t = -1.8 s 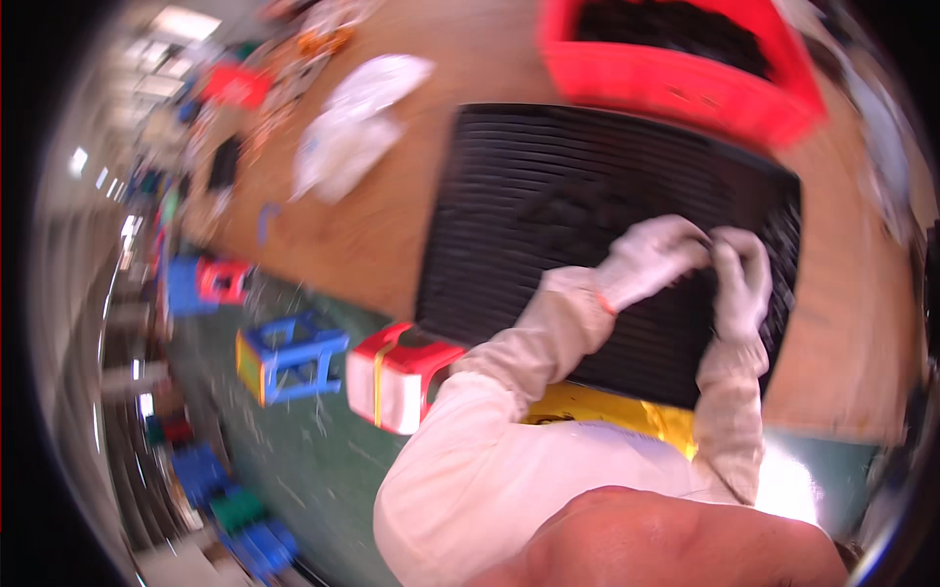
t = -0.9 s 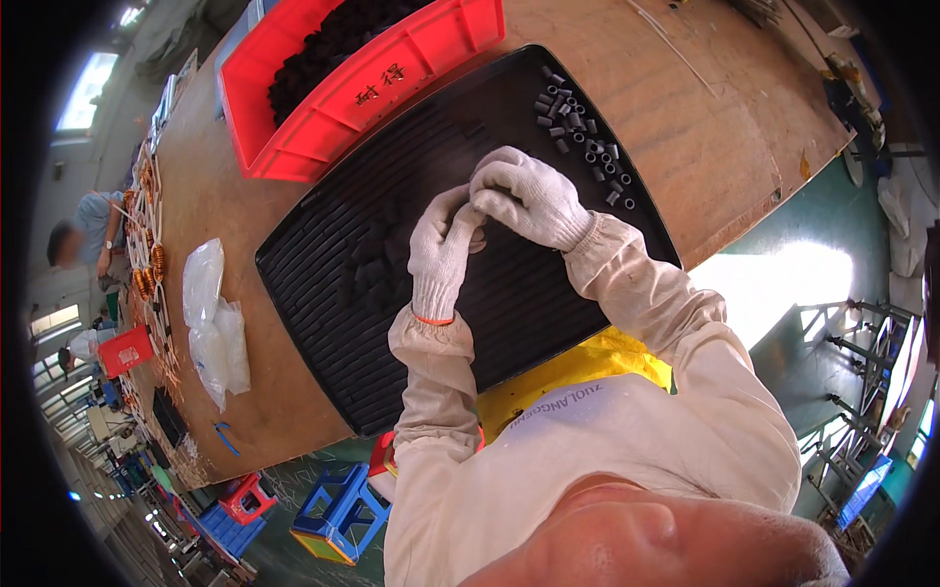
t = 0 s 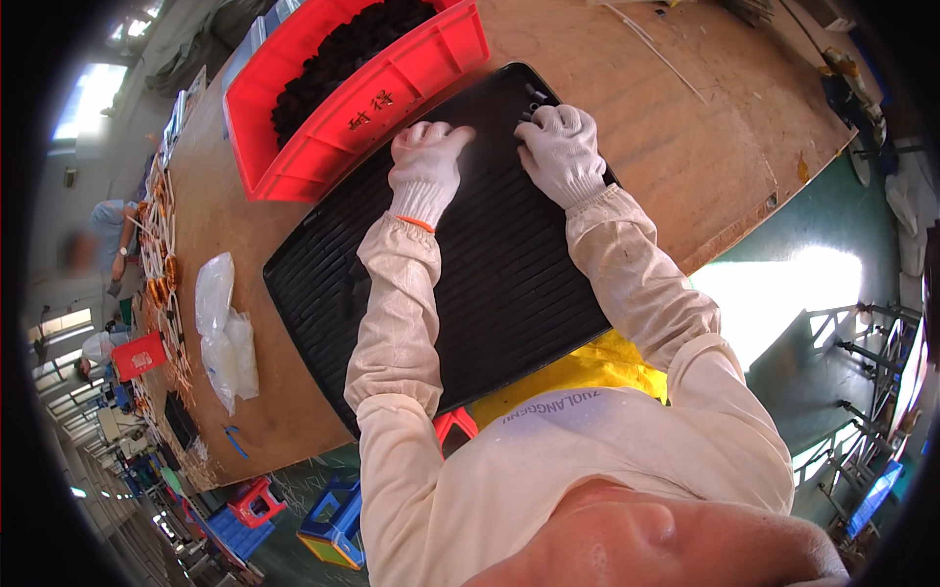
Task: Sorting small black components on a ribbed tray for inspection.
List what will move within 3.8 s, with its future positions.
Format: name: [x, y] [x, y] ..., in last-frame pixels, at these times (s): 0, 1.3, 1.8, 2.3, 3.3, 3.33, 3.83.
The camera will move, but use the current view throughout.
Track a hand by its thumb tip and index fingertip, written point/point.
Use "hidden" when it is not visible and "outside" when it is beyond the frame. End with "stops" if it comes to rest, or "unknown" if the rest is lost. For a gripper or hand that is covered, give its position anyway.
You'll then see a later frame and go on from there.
small black sleeve: hidden hidden [437, 273] [484, 288] [506, 297] [507, 296] hidden
left hand: [444, 154]/[467, 131] [349, 271]/[372, 275] [406, 275]/[449, 267] [477, 300]/[489, 285] [499, 316]/[509, 297] [500, 315]/[509, 295] [509, 314]/[516, 297]
right hand: [529, 151]/[527, 133] [493, 167]/[485, 153] [459, 308]/[438, 308] [498, 289]/[484, 286] [520, 293]/[505, 292] stops

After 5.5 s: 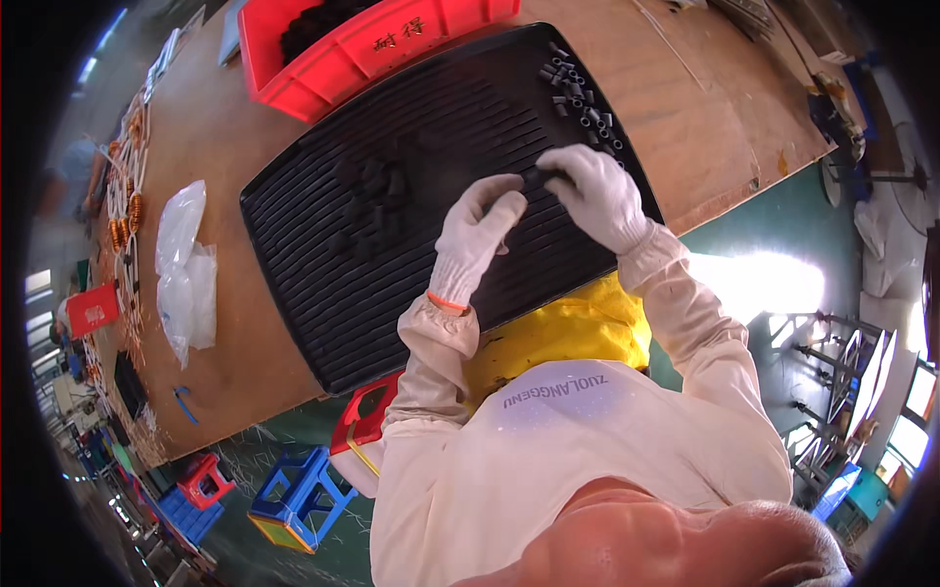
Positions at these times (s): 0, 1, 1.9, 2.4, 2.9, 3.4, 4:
small black sleeve: hidden [470, 152] [511, 161] [519, 165] [514, 167] [523, 171] [547, 175]
left hand: [516, 195]/[519, 189] [451, 151]/[495, 173] [504, 157]/[517, 172] [510, 162]/[521, 173] [508, 162]/[522, 177] [522, 171]/[528, 178] [535, 182]/[534, 182]
right hand: [554, 184]/[546, 164] [498, 172]/[480, 163] [562, 85]/[546, 69] [552, 79]/[549, 67] [537, 89]/[531, 75] [545, 161]/[542, 156] [548, 182]/[536, 167]

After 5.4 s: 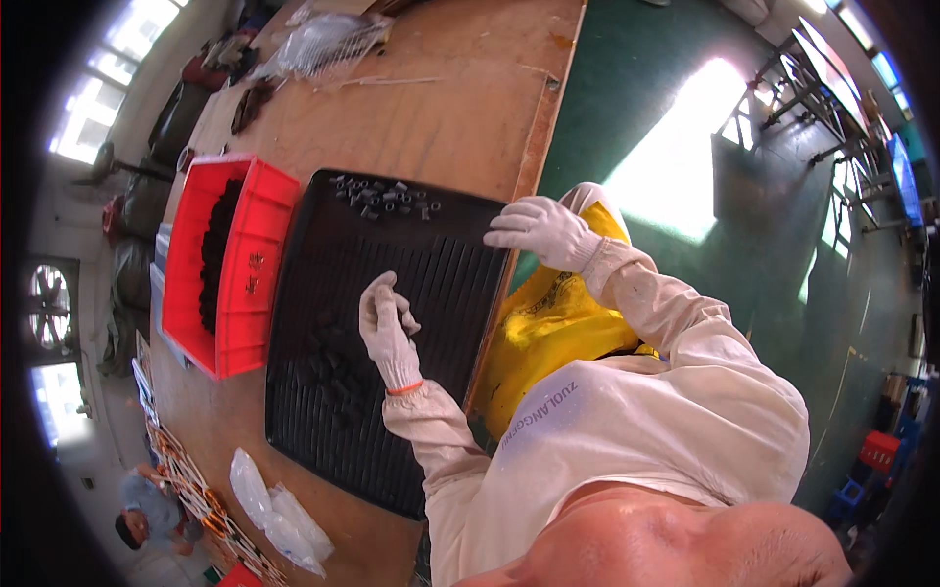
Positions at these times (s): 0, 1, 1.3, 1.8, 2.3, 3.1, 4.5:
small black sleeve: hidden hidden hidden hidden [426, 276] [450, 271] hidden
left hand: [383, 288]/[392, 279] [375, 290]/[392, 282] [378, 287]/[391, 272] [383, 286]/[405, 274] [415, 282]/[419, 268] [457, 284]/[452, 273] [397, 252]/[418, 238]
right hand: [527, 241]/[492, 242] [482, 240]/[472, 228] [483, 201]/[476, 189] [440, 224]/[433, 213] [443, 281]/[428, 278] [460, 269]/[455, 259] [436, 269]/[416, 267]

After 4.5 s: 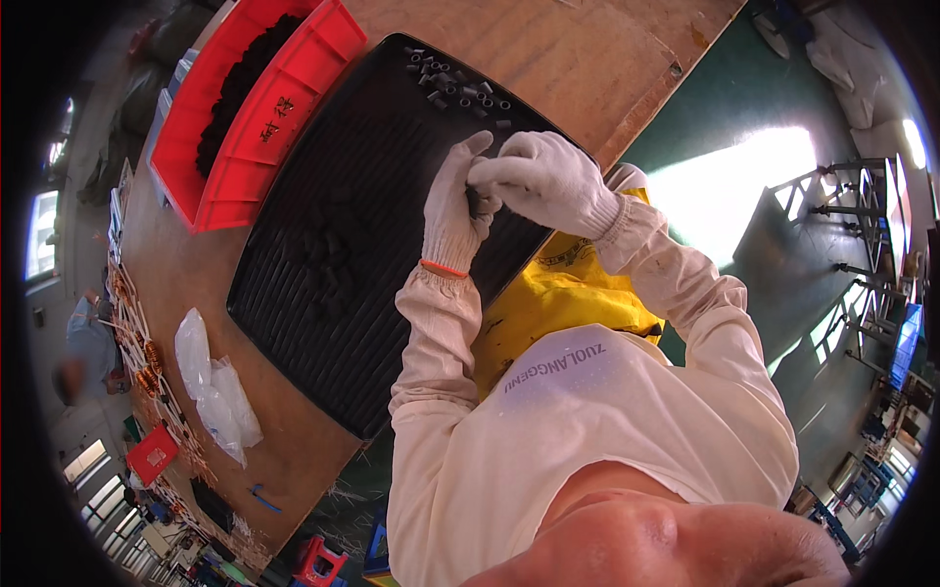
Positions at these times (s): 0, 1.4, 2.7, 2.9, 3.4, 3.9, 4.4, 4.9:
left hand: [465, 148]/[490, 143] [548, 177]/[547, 168] [422, 231]/[366, 160] [456, 206]/[388, 135] [612, 159]/[582, 80] [635, 155]/[624, 92] [586, 139]/[596, 106] [497, 139]/[510, 129]
right hand: [502, 185]/[484, 174] [571, 165]/[564, 156] [492, 265]/[484, 226] [504, 244]/[503, 217] [649, 160]/[630, 155] [735, 200]/[735, 196] [723, 196]/[726, 184] [549, 214]/[548, 194]

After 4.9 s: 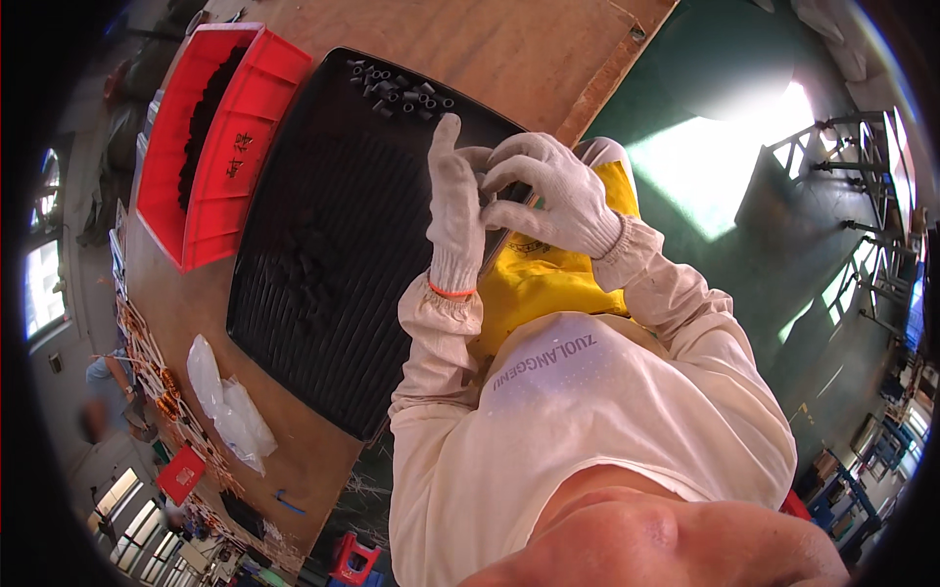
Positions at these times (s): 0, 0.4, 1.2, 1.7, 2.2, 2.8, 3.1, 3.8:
small black sleeve: hidden [489, 181] [423, 166] [424, 163] [443, 163] [374, 148] hidden hidden
small gray tube: hidden hidden hidden [453, 126] [442, 159] hidden hidden hidden
left hand: [426, 149]/[453, 129] [472, 186]/[487, 178] [422, 178]/[423, 166] [421, 177]/[422, 163] [443, 180]/[438, 166] [381, 161]/[373, 149] [339, 129]/[328, 127] [336, 169]/[345, 145]
right hand: [492, 216]/[491, 195] [503, 173]/[491, 167] [460, 123]/[447, 114] [461, 131]/[450, 117] [449, 164]/[436, 156] [483, 129]/[476, 119] [496, 114]/[491, 106] [465, 125]/[455, 105]

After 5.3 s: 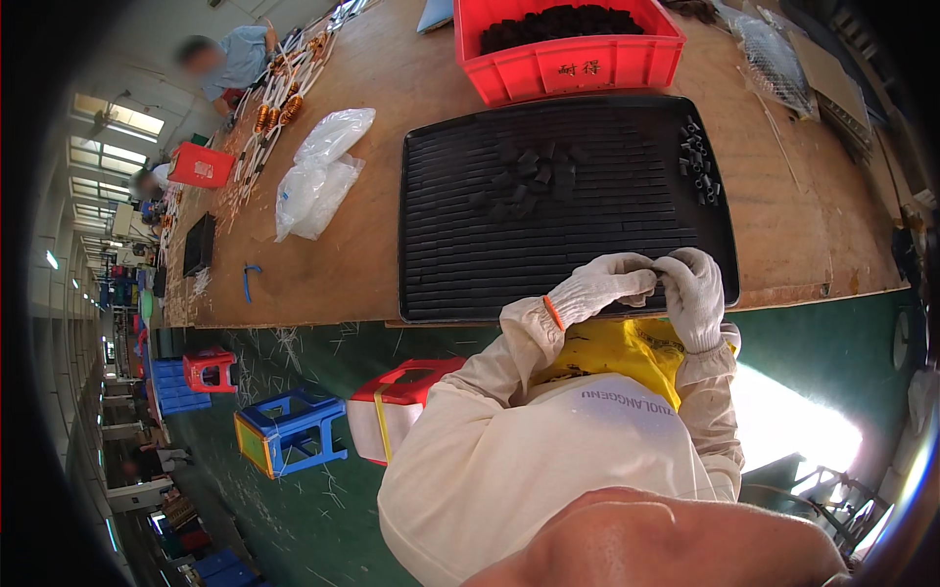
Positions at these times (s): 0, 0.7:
left hand: [652, 274]/[657, 274] [634, 275]/[636, 268]
right hand: [668, 274]/[664, 261] [650, 260]/[643, 247]

